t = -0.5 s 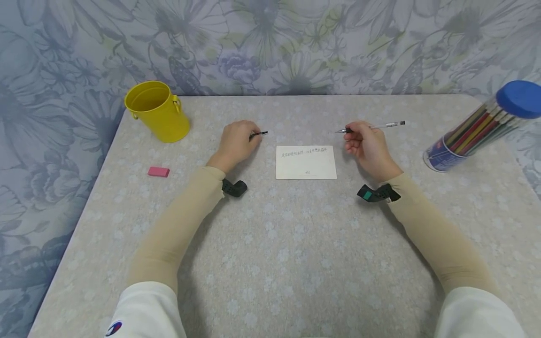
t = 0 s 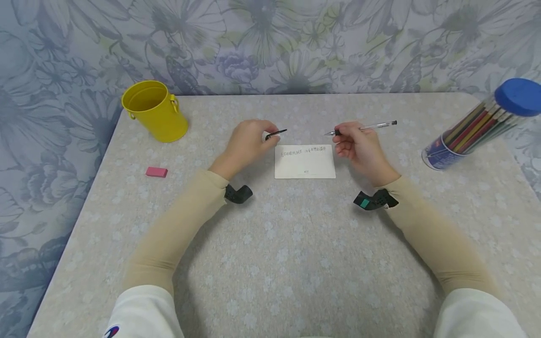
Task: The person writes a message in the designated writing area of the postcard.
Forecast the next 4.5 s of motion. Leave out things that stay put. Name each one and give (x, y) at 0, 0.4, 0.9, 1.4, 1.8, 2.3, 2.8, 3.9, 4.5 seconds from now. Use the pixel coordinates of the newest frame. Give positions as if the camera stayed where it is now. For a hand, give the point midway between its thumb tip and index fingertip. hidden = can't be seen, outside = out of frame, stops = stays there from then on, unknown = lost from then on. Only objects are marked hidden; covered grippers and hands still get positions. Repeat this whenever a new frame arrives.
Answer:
clear pen with black grip: (362, 129) (342, 134) (334, 139) (332, 141) (330, 141) (331, 136) (331, 136) (354, 131) (347, 147)
pen cap with black clip: (276, 134) (288, 140) (299, 145) (300, 145) (300, 144) (301, 140) (303, 142) (332, 146) (346, 169)
left hand: (270, 135) (283, 141) (296, 146) (301, 147) (306, 145) (304, 140) (307, 143) (295, 135) (270, 134)
right hand: (331, 129) (314, 135) (308, 139) (306, 143) (308, 145) (311, 138) (320, 138) (339, 133) (338, 149)

